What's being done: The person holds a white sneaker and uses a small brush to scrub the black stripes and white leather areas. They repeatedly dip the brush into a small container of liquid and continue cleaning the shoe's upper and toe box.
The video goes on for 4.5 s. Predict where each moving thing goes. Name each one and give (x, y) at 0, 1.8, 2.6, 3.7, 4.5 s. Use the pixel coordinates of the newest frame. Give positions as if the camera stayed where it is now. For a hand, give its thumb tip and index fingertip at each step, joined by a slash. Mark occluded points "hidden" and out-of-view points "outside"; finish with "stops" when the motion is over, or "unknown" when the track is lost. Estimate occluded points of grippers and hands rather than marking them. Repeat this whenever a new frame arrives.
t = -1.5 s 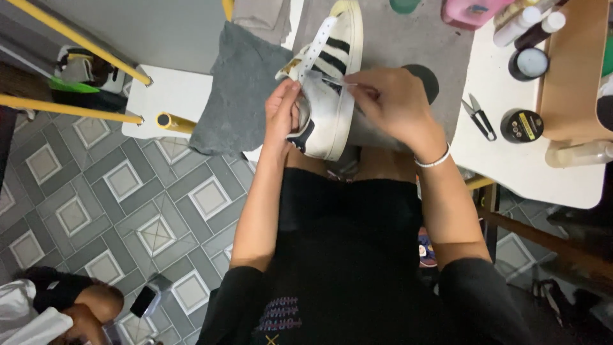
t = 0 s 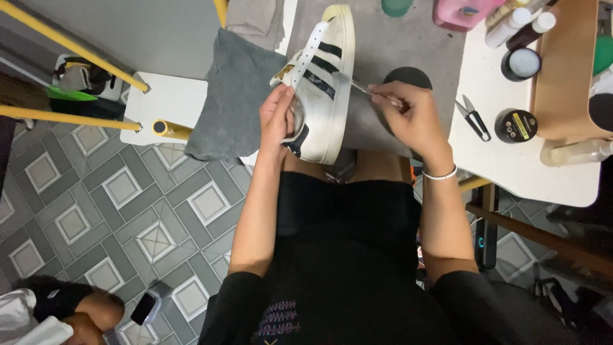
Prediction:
small clear toothbrush: (368, 90) hidden (357, 56) (355, 57) (350, 66)
left hand: (287, 90)/(294, 90) (293, 83)/(289, 91) (288, 83)/(284, 107) (288, 85)/(286, 109) (290, 85)/(288, 112)
right hand: (371, 103)/(365, 102) outside (368, 59)/(358, 60) (362, 59)/(361, 63) (354, 70)/(350, 73)

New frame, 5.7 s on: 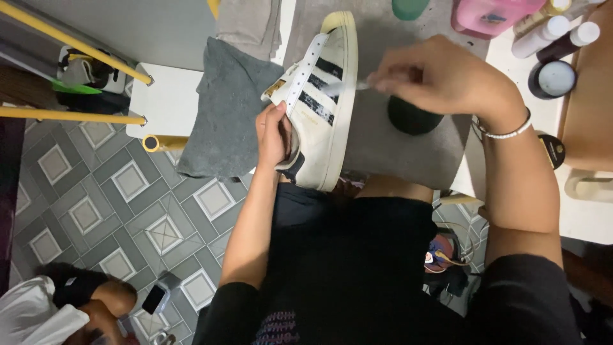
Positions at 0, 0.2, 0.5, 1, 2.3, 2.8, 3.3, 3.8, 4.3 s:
small clear toothbrush: (367, 84) (367, 84) (373, 63) (357, 68) (367, 58) (376, 56) (373, 74) (371, 85) (367, 88)
left hand: (282, 104)/(284, 132) (282, 105)/(281, 132) (281, 105)/(282, 130) (281, 105)/(278, 127) (281, 105)/(279, 131) (283, 105)/(291, 103) (281, 104)/(283, 124) (280, 104)/(283, 122) (282, 105)/(286, 118)
right hand: (381, 85)/(376, 90) (381, 82)/(380, 92) (387, 64)/(382, 65) (386, 74)/(364, 74) (376, 59)/(366, 61) (385, 58)/(387, 61) (389, 74)/(385, 74) (386, 85)/(378, 89) (382, 84)/(376, 91)

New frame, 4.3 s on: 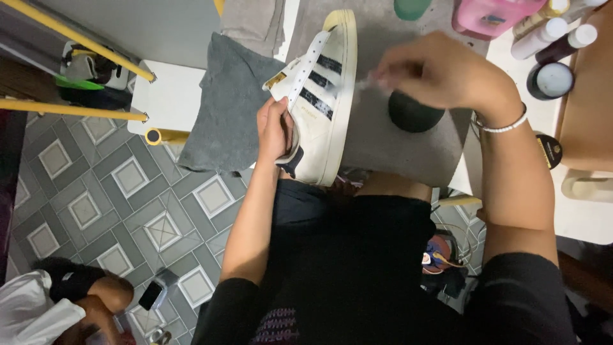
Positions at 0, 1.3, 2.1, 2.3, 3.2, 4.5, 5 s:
small clear toothbrush: (369, 82) (341, 106) (338, 105) (337, 96) (342, 104) (341, 91) (346, 107)
left hand: (284, 99)/(288, 113) (282, 98)/(290, 111) (283, 99)/(292, 93) (283, 99)/(292, 97) (282, 97)/(290, 93) (283, 97)/(290, 90) (283, 97)/(290, 86)
right hand: (384, 79)/(378, 86) (348, 110)/(348, 110) (345, 101)/(341, 104) (343, 98)/(339, 98) (353, 107)/(348, 107) (352, 92)/(346, 97) (349, 111)/(359, 120)

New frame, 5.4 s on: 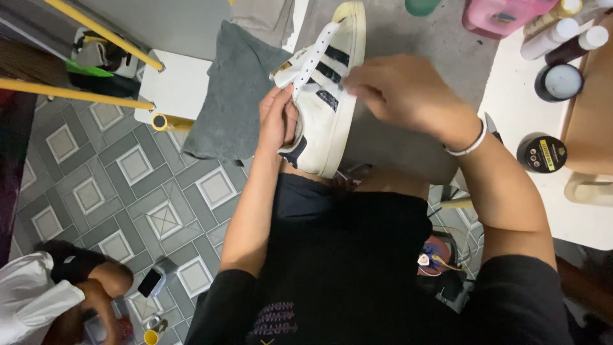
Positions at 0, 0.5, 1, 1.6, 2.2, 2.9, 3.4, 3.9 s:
small clear toothbrush: (345, 83) (348, 100) (358, 87) (346, 107) (348, 102) (352, 105) (361, 117) (363, 96)
left hand: (288, 87)/(300, 85) (287, 86)/(291, 93) (288, 86)/(293, 94) (289, 87)/(299, 88) (289, 87)/(295, 98) (289, 85)/(299, 94) (289, 86)/(294, 98) (290, 87)/(301, 92)
right hand: (358, 86)/(356, 98) (351, 108)/(345, 108) (363, 88)/(360, 91) (352, 112)/(347, 113) (355, 107)/(348, 108) (355, 115)/(350, 115) (369, 118)/(362, 119) (376, 91)/(363, 103)

